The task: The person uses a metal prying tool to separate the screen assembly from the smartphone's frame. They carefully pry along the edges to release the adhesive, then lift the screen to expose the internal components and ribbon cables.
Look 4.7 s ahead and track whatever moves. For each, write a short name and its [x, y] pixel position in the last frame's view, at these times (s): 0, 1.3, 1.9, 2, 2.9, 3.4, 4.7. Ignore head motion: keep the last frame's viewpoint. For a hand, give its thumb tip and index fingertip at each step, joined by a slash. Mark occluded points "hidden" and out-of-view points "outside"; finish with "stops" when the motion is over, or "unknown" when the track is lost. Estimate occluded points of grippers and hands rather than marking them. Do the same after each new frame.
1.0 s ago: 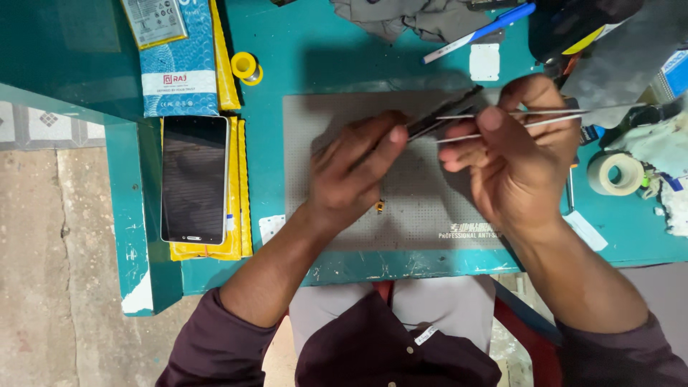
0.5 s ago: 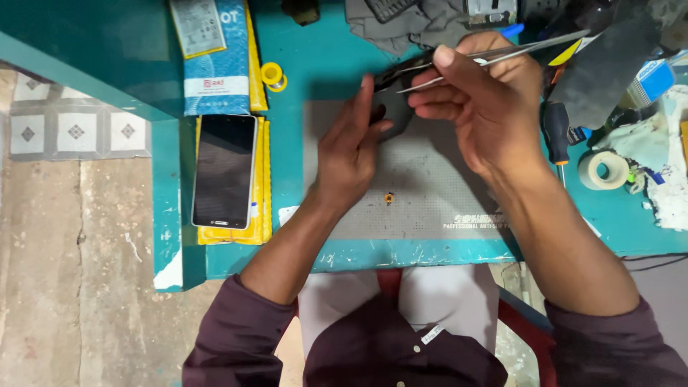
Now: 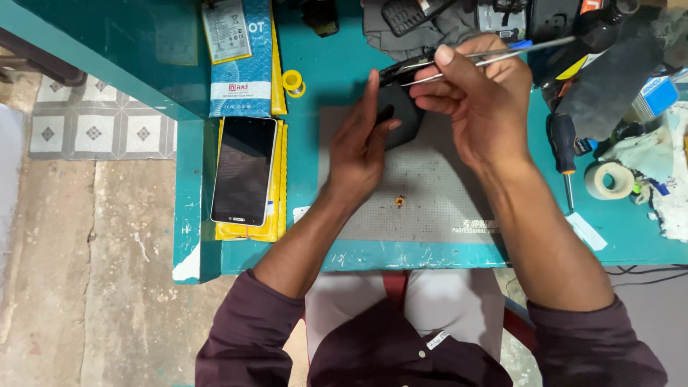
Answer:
long metal tweezers: [487, 58] [498, 72] [492, 75] [490, 75] [487, 75] stops
left hand: [385, 121]/[375, 74] [394, 125]/[383, 82] [393, 126]/[385, 85] [392, 126]/[383, 84] [384, 129]/[385, 87] stops
right hand: [450, 50]/[459, 52] [458, 63]/[467, 66] [456, 68]/[462, 67] [454, 69]/[461, 68] [456, 69]/[458, 70] [454, 70]/[454, 75] [455, 69]/[451, 76]

